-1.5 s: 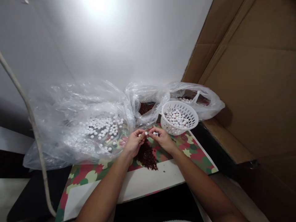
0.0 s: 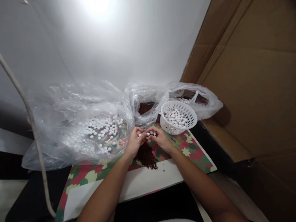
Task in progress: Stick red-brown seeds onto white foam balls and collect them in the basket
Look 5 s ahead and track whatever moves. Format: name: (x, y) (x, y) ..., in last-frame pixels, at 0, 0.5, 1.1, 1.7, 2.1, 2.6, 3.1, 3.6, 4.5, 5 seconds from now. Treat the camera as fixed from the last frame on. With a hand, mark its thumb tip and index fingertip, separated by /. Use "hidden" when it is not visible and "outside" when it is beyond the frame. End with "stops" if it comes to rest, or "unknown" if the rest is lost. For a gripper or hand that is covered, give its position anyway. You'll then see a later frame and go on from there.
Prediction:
handful of seeded white foam balls: (152, 133) (154, 137) (157, 134) (156, 134) (156, 133) (157, 133) (158, 132) (156, 134) (156, 135) (177, 116)
left hand: (147, 132)/(142, 132) (142, 130)/(143, 131) (147, 133)/(145, 133) (148, 134)/(147, 134) (148, 134)/(147, 134) (143, 130)/(143, 133) (147, 134)/(145, 132) (148, 135)/(145, 135) (148, 134)/(144, 134) (138, 132)/(136, 126)
right hand: (147, 137)/(147, 133) (148, 139)/(147, 138) (150, 134)/(151, 135) (149, 134)/(150, 135) (149, 134)/(149, 132) (149, 134)/(150, 134) (150, 132)/(150, 133) (150, 133)/(148, 133) (148, 135)/(147, 130) (167, 114)/(167, 110)

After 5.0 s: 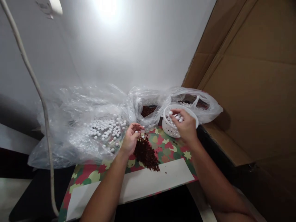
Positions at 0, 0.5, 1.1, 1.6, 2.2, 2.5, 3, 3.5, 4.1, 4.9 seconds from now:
handful of white foam balls: hidden hidden hidden hidden hidden hidden hidden hidden (138, 133) (145, 135)
left hand: (142, 132)/(139, 127) (140, 129)/(138, 128) (150, 135)/(149, 132) (149, 135)/(147, 133) (147, 133)/(144, 131) (149, 133)/(145, 133) (115, 128)/(113, 124) (123, 129)/(122, 126) (139, 127)/(140, 127) (149, 130)/(149, 132)
right hand: (170, 116)/(169, 112) (150, 135)/(148, 136) (152, 132)/(151, 132) (152, 134)/(149, 134) (150, 136)/(148, 128) (148, 136)/(147, 133) (178, 117)/(177, 111) (149, 132)/(145, 132) (152, 130)/(151, 130) (151, 134)/(151, 135)

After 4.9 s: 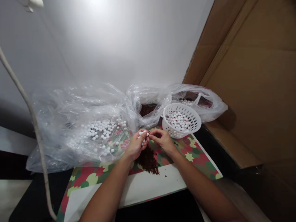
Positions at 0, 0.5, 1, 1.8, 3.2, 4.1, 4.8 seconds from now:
right hand: (150, 136)/(150, 136) (149, 137)/(150, 137) (151, 134)/(152, 129) (150, 147)/(149, 147) (150, 138)/(150, 139) (152, 136)/(152, 135) (155, 131)/(154, 132)

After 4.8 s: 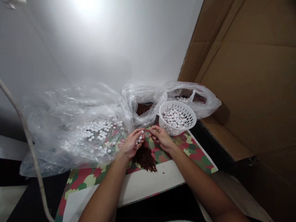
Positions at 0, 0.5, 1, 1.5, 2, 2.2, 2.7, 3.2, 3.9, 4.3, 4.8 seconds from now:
handful of seeded white foam balls: hidden hidden (154, 133) (153, 134) (154, 134) (149, 140) (154, 132) stops
left hand: (144, 132)/(145, 131) (145, 132)/(144, 133) (145, 132)/(145, 135) (145, 133)/(145, 136) (137, 130)/(141, 130) (140, 132)/(141, 131) (143, 133)/(144, 132) (145, 134)/(143, 134) (146, 134)/(145, 134) (141, 130)/(141, 131) (142, 131)/(142, 131)
right hand: (151, 130)/(150, 131) (149, 134)/(149, 133) (147, 134)/(148, 135) (146, 134)/(146, 132) (147, 136)/(147, 135) (147, 142)/(145, 142) (148, 133)/(148, 134) (147, 134)/(147, 135) (146, 135)/(147, 132) (149, 132)/(149, 132) (146, 139)/(144, 139)

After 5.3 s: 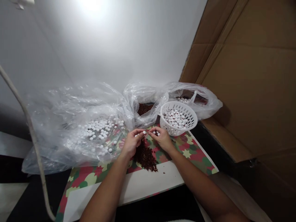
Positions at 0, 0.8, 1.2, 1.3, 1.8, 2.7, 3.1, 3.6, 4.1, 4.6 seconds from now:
handful of seeded white foam balls: (157, 133) (156, 134) (155, 134) (155, 132) (175, 112) hidden hidden hidden hidden hidden
left hand: (146, 133)/(145, 132) (147, 132)/(145, 133) (146, 132)/(144, 133) (147, 132)/(144, 133) (136, 127)/(137, 132) (144, 132)/(143, 131) (143, 131)/(142, 130) (144, 131)/(142, 131) (146, 134)/(143, 135) (146, 133)/(141, 136)
right hand: (149, 133)/(149, 133) (148, 132)/(148, 132) (147, 133)/(146, 132) (147, 133)/(147, 131) (172, 111)/(172, 108) (150, 137)/(150, 137) (148, 138)/(148, 138) (149, 133)/(148, 134) (148, 133)/(146, 133) (147, 134)/(144, 133)

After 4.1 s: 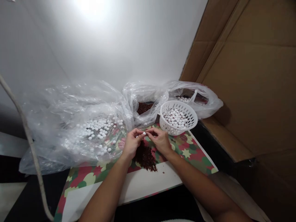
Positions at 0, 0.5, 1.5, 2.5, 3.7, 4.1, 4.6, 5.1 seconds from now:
left hand: (146, 134)/(142, 135) (145, 133)/(141, 135) (140, 131)/(139, 130) (148, 136)/(144, 136) (147, 135)/(145, 134) (147, 134)/(144, 135) (146, 134)/(143, 135) (139, 133)/(137, 131)

